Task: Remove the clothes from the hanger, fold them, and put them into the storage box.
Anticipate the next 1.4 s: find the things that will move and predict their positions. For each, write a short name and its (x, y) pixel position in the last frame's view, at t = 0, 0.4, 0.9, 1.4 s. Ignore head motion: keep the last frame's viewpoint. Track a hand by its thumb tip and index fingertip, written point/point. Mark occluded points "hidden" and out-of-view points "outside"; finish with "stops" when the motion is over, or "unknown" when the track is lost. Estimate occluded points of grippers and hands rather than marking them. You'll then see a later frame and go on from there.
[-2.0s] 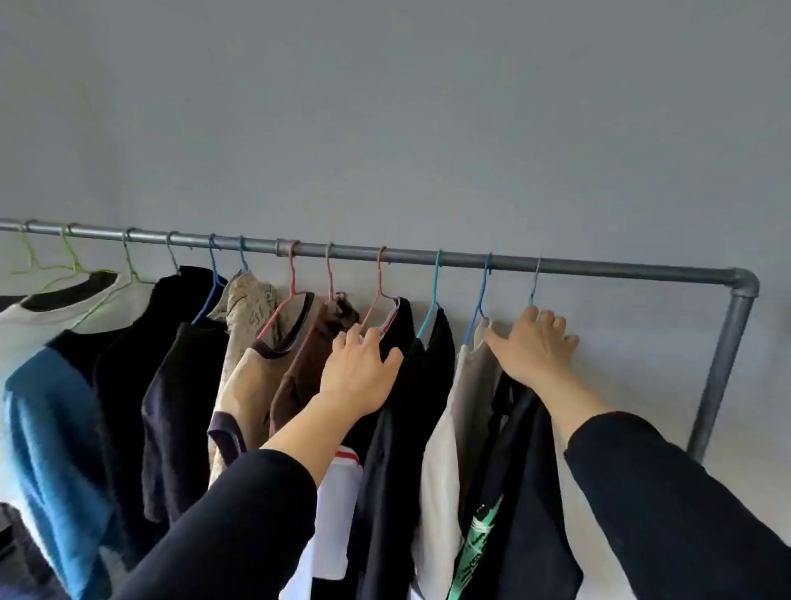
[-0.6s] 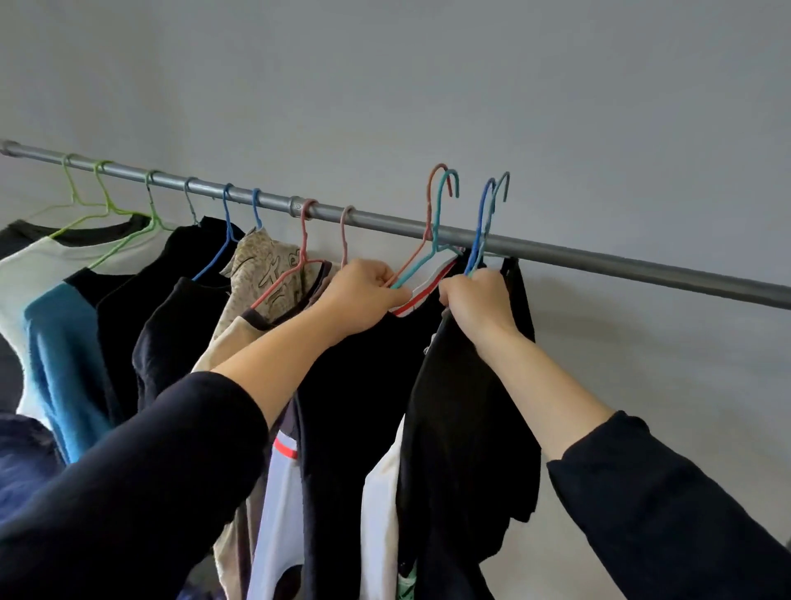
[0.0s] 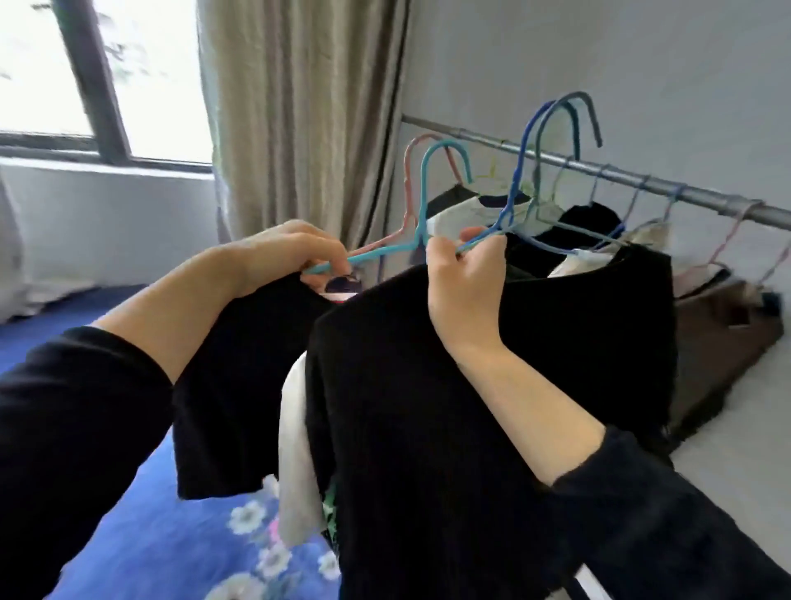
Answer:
black number 23 jersey with white sleeves: (241, 390) outside outside outside
black T-shirt with silver print: (290, 334) outside outside outside
red hanger: (405, 225) outside outside outside
turquoise hanger: (418, 242) outside outside outside
bunch of white and black shirts on blue hangers: (476, 408) (60, 342) outside outside
left hand: (352, 277)/(324, 279) outside outside outside
right hand: (440, 239)/(457, 235) outside outside outside

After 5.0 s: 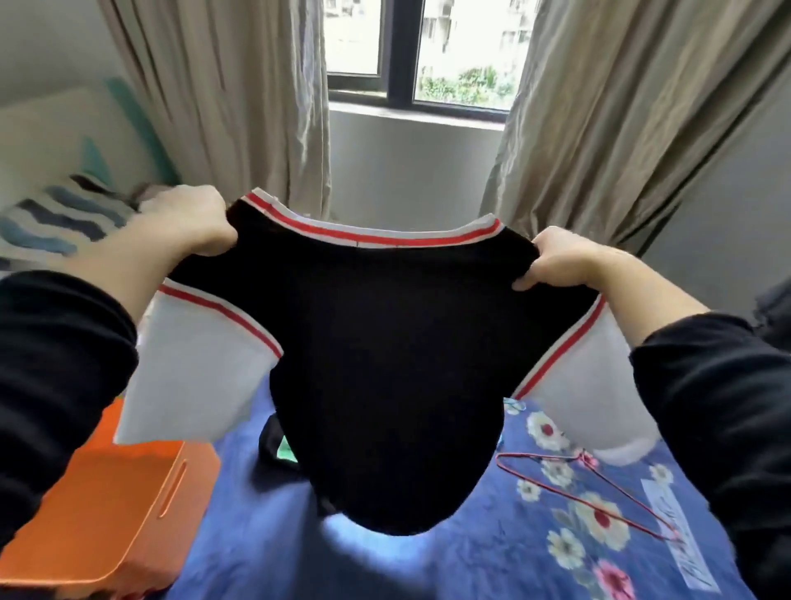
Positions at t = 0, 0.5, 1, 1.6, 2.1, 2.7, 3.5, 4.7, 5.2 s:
black number 23 jersey with white sleeves: (389, 359) (399, 272) (372, 338) (361, 451) (359, 461) (373, 464) (374, 468) (366, 462) (368, 466)
left hand: (219, 234)/(210, 235) (281, 172)/(306, 174) (266, 375)/(271, 355) outside/(259, 579) outside/(444, 573) outside (351, 556)/(358, 543) (281, 517)/(282, 484) outside/(307, 583)
right hand: (519, 288)/(524, 281) (547, 205)/(537, 197) (530, 367)/(526, 363) outside/(442, 573) (508, 548)/(516, 556) (539, 552)/(552, 558) (435, 574)/(439, 526) (333, 570)/(345, 513) outside/(397, 554)

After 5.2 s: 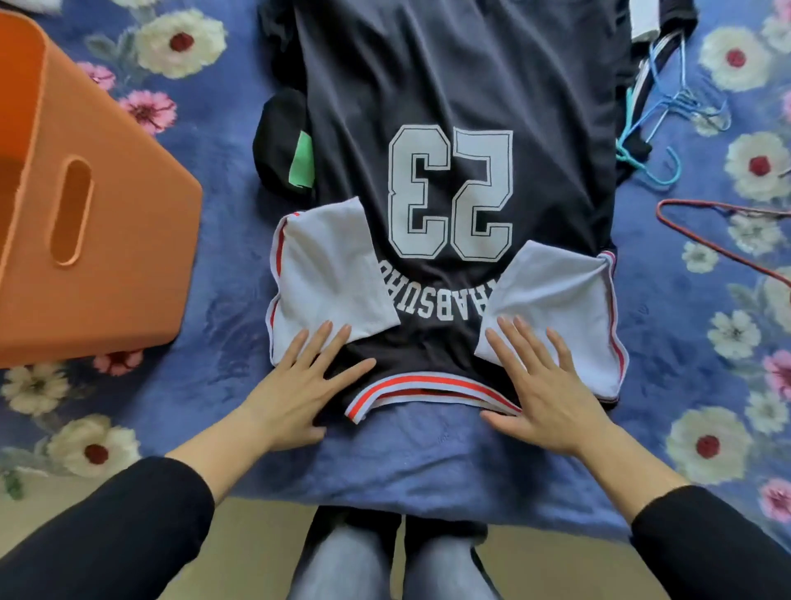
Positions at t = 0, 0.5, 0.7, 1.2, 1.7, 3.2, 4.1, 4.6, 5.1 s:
black number 23 jersey with white sleeves: (451, 210) (461, 222) (466, 290) (488, 323) (480, 251) (488, 383) (490, 363) (481, 355) (436, 374)
left hand: (316, 439)/(361, 355) (378, 367)/(356, 369) (388, 457)/(359, 465) (343, 386)/(345, 372) (351, 155)/(326, 106) (350, 357)/(314, 354) (396, 287)/(368, 244) (486, 410)/(491, 369) (356, 336)/(390, 337)
right hand: (487, 411)/(491, 333) (575, 377)/(556, 370) (598, 447)/(586, 443) (637, 348)/(638, 357) (629, 178)/(657, 152) (624, 382)/(645, 386) (614, 300)/(662, 289) (609, 404)/(606, 391) (498, 354)/(521, 292)

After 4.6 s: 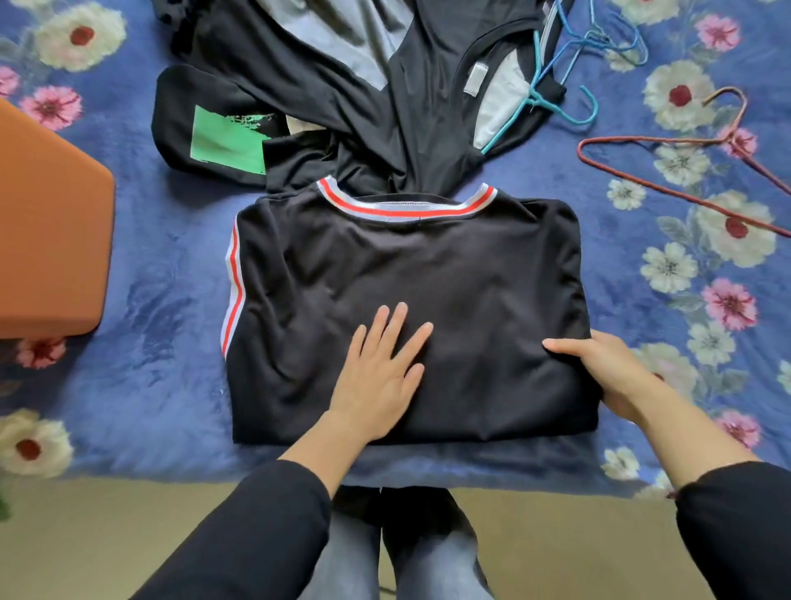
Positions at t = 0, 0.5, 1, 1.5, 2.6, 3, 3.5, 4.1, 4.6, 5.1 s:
black number 23 jersey with white sleeves: (408, 315) (330, 325) (311, 318) (313, 317) (291, 303) (295, 313) (304, 324) (289, 268) (302, 261) (310, 248)
left hand: (414, 368)/(419, 328) (262, 302)/(305, 303) (245, 311)/(243, 301) (248, 217)/(240, 215) (212, 331)/(211, 351) (197, 377)/(184, 417) (259, 365)/(218, 346) (186, 278)/(209, 272) (234, 282)/(230, 295) (205, 242)/(210, 271)
right hand: (539, 349)/(539, 338) (384, 296)/(407, 232) (367, 333)/(373, 323) (393, 314)/(405, 316) (341, 288)/(356, 251) (382, 400)/(403, 418) (377, 413)/(395, 417) (399, 240)/(375, 244) (380, 254)/(387, 270) (395, 242)/(405, 248)

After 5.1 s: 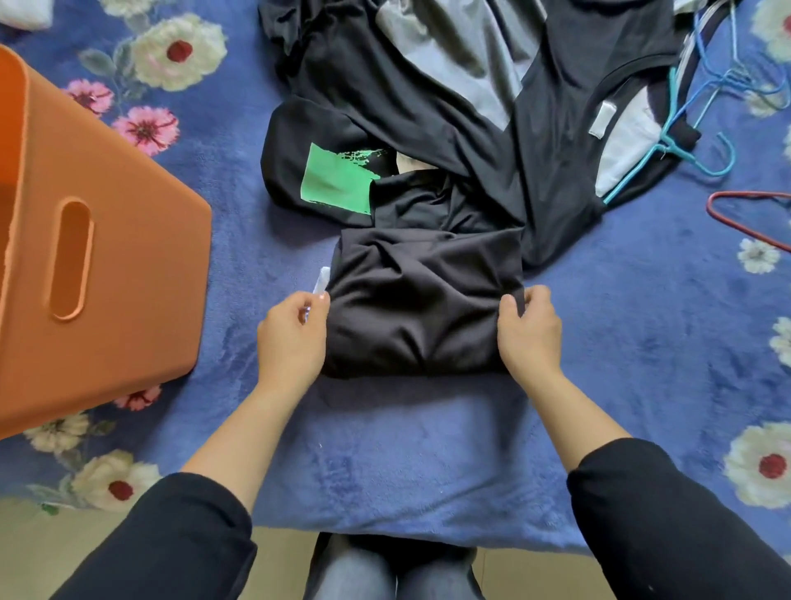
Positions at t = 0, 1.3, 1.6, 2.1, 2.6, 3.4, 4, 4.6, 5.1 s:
black number 23 jersey with white sleeves: (423, 301) (432, 294) (426, 296) (434, 302) (420, 294) (463, 368) (482, 401) hidden outside
left hand: (317, 292)/(321, 323) (340, 297)/(329, 311) (294, 320)/(303, 340) (359, 244)/(341, 241) (330, 213)/(324, 240) (395, 428)/(403, 416) (450, 389)/(452, 397) unknown
right hand: (510, 297)/(516, 302) (518, 284)/(533, 294) (534, 307)/(529, 335) (514, 259)/(526, 225) (504, 225)/(507, 237) (526, 293)/(535, 286) (513, 391)/(497, 376) unknown

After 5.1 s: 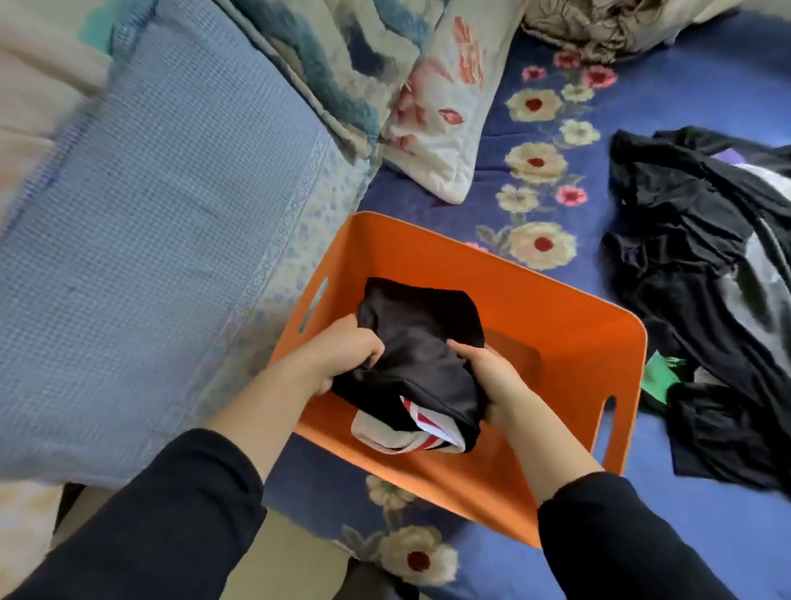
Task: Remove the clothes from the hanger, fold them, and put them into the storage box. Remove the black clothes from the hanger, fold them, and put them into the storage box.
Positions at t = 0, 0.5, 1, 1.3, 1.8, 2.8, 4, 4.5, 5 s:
black number 23 jersey with white sleeves: (414, 359) (393, 349) (395, 356) (406, 373) stops
black T-shirt with silver print: (723, 285) (723, 285) (723, 285) (723, 285) (723, 285) (687, 291) (704, 288) (705, 288) (715, 313)
left hand: (376, 362)/(369, 340) (404, 388)/(374, 335) (385, 411)/(344, 362) (470, 306)/(467, 296) (790, 444)/outside outside outside outside outside
right hand: (441, 345)/(440, 343) (431, 360)/(446, 317) (432, 395)/(429, 347) (542, 368)/(529, 344) outside outside outside outside outside

